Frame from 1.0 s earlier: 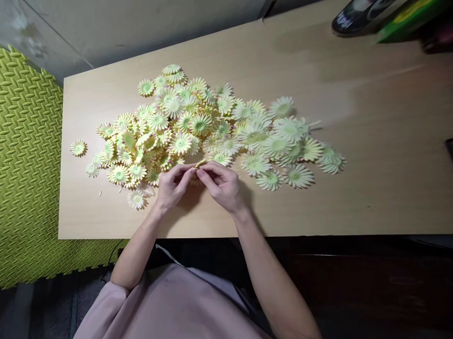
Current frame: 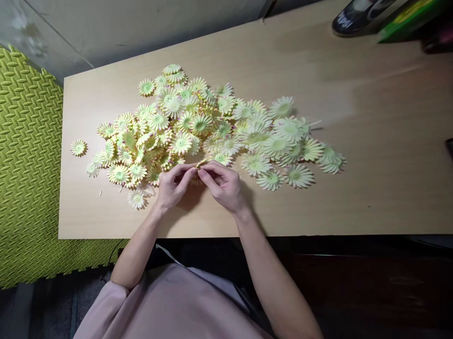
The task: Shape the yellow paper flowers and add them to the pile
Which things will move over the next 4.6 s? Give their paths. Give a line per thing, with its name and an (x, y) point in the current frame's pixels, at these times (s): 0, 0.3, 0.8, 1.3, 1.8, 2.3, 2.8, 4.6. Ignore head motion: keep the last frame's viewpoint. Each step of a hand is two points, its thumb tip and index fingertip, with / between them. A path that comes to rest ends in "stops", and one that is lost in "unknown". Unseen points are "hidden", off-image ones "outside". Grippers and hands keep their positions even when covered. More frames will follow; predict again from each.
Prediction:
left hand: (196, 172)/(197, 168) (196, 172)/(198, 168) (196, 172)/(198, 169) (196, 172)/(198, 169) (196, 172)/(198, 169) (196, 172)/(198, 169) (196, 172)/(198, 170) (186, 163)/(185, 167)

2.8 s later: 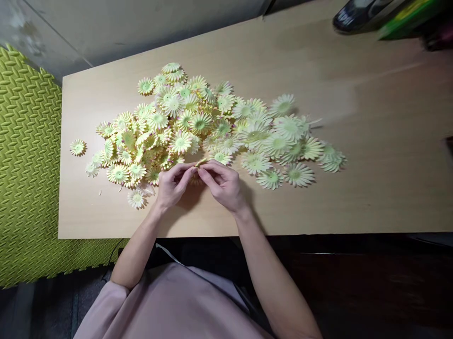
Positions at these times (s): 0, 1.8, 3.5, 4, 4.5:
stack of yellow paper flowers: (198, 165) (191, 164) (187, 162) stops
pale yellow paper flower: hidden hidden (210, 165) (265, 145) (317, 125)
left hand: (196, 171)/(197, 169) (185, 163)/(184, 166) (176, 159)/(173, 165) (178, 160)/(174, 165) (177, 159)/(178, 158)

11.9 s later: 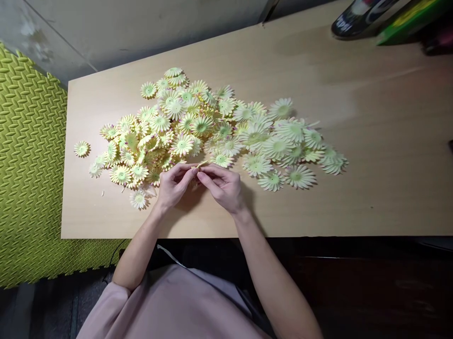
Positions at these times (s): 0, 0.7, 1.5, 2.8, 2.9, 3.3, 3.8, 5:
stack of yellow paper flowers: (199, 166) (199, 166) (200, 166) (188, 164) (188, 163) (189, 162) (196, 164) (184, 160)
pale yellow paper flower: hidden hidden hidden (270, 151) (285, 143) (294, 134) (294, 134) hidden
left hand: (197, 172)/(198, 170) (197, 171)/(197, 170) (197, 171)/(198, 170) (176, 162)/(177, 166) (176, 162)/(177, 166) (182, 162)/(183, 159) (193, 169)/(193, 166) (175, 161)/(172, 163)
right hand: (198, 175)/(195, 174) (200, 174)/(194, 175) (200, 174)/(195, 173) (277, 159)/(271, 161) (286, 156)/(279, 156) (315, 143)/(308, 142) (193, 172)/(192, 173) (285, 142)/(281, 143)

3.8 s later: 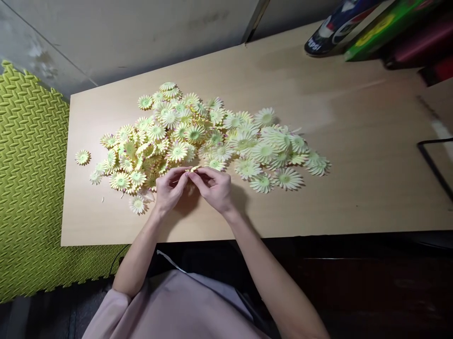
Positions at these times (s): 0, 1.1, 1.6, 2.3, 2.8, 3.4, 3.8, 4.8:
stack of yellow paper flowers: (192, 169) (181, 165) (182, 166) (195, 169) stops
pale yellow paper flower: hidden (261, 142) (280, 142) stops
left hand: (189, 174)/(190, 171) (172, 167)/(170, 169) (175, 167)/(175, 165) (190, 175)/(193, 169) (190, 174)/(192, 170) (192, 176)/(192, 174) stops
right hand: (189, 177)/(189, 178) (272, 148)/(268, 149) (312, 153)/(322, 136) (191, 177)/(191, 176) stops

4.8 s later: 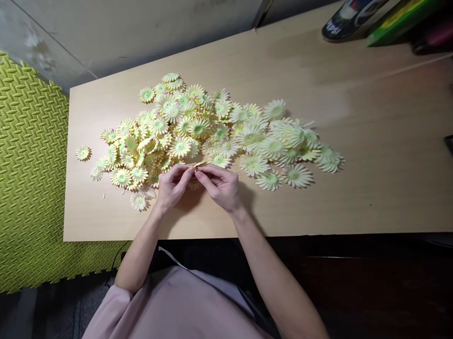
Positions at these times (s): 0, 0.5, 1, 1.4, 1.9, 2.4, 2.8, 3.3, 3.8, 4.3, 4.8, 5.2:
stack of yellow paper flowers: (197, 166) (197, 165) (197, 166) (193, 166) (186, 166) (186, 163) (192, 165) (194, 165) (194, 164) (184, 165) (186, 164) (192, 165)
pale yellow paper flower: hidden hidden hidden (196, 173) (222, 170) (289, 129) (285, 130) (285, 130) (285, 130) (285, 130) hidden hidden
pale yellow paper flower: hidden hidden hidden hidden hidden hidden hidden hidden hidden (232, 162) (286, 127) (286, 127)
left hand: (194, 172)/(194, 172) (194, 172)/(195, 172) (193, 169)/(193, 171) (185, 165)/(185, 170) (177, 163)/(175, 168) (179, 163)/(176, 168) (185, 166)/(185, 169) (190, 169)/(190, 172) (186, 166)/(184, 170) (174, 161)/(171, 167) (178, 164)/(176, 168) (185, 166)/(187, 166)
right hand: (196, 174)/(193, 174) (197, 174)/(193, 174) (199, 173)/(195, 174) (201, 174)/(197, 176) (233, 171)/(229, 172) (309, 136)/(307, 136) (202, 173)/(199, 172) (194, 175)/(191, 172) (198, 170)/(196, 173) (240, 163)/(236, 169) (313, 134)/(314, 129) (199, 172)/(197, 172)

